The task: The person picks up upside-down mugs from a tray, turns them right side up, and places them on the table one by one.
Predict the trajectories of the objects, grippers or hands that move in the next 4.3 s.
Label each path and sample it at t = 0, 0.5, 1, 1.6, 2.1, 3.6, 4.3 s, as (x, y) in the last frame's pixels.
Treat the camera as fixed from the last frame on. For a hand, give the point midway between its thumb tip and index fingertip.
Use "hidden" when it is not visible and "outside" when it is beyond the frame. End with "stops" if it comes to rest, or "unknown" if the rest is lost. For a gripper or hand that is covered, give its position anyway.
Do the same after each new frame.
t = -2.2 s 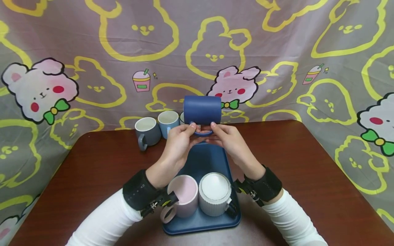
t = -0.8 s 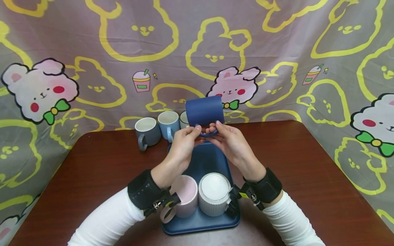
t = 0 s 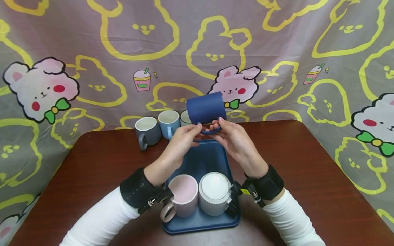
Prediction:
dark blue mug: (206, 109) (210, 108) (214, 110) (217, 114) (217, 115) (215, 118) (213, 121)
left hand: (195, 127) (189, 126) (181, 130) (176, 141) (175, 150) unknown

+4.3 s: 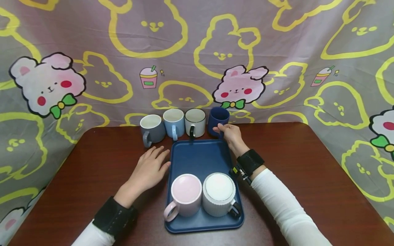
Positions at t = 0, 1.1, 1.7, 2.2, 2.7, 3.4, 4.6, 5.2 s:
right hand: (208, 126) (206, 128) (206, 128) (213, 129) (216, 135) (220, 149) (232, 191) (227, 203)

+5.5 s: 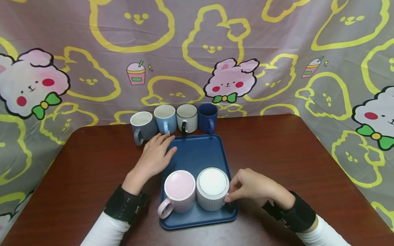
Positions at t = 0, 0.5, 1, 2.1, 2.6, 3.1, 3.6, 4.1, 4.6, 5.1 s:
white ribbed mug with black handle: (212, 189) (212, 189) (214, 187) (211, 167) (208, 157) (206, 147) (207, 137) (209, 127) (212, 117) (212, 110)
right hand: (218, 197) (219, 197) (220, 193) (218, 170) (214, 163) (212, 155) (212, 147) (213, 137) (215, 129) (212, 124)

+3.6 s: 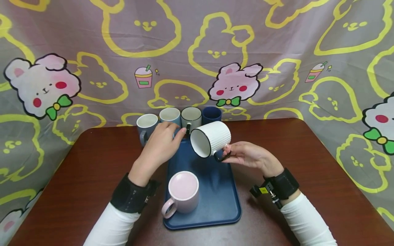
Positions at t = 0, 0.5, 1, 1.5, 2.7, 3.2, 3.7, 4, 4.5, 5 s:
white ribbed mug with black handle: (211, 139) (213, 129) (216, 119) (216, 112) (216, 103) (217, 102) (218, 101) (219, 101) (221, 100) (227, 101)
left hand: (175, 129) (185, 125) (196, 124) (204, 124) (206, 118) (207, 115) (207, 113) (208, 111) (212, 110) (219, 110)
right hand: (216, 148) (216, 139) (218, 131) (216, 126) (211, 122) (210, 121) (211, 119) (212, 119) (219, 124) (227, 130)

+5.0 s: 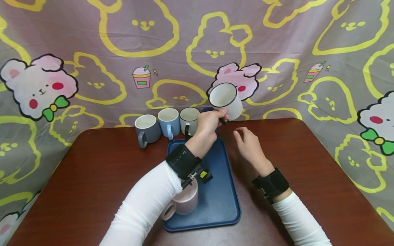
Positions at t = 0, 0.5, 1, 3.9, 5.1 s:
white ribbed mug with black handle: (226, 102) (229, 106) (232, 112) hidden (231, 119)
left hand: (217, 111) (222, 113) (225, 118) unknown
right hand: (226, 130) (233, 135) (236, 137) (243, 140) (238, 140)

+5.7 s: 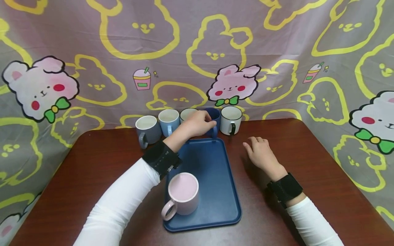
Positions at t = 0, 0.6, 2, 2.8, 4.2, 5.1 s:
pink mug: (183, 193) (183, 193) (183, 193) (183, 193) (184, 190) (177, 173)
left hand: (205, 122) (184, 131) (159, 161) (161, 186) (166, 202) (159, 183)
right hand: (236, 141) (230, 141) (215, 142) (206, 144) (201, 144) (199, 143)

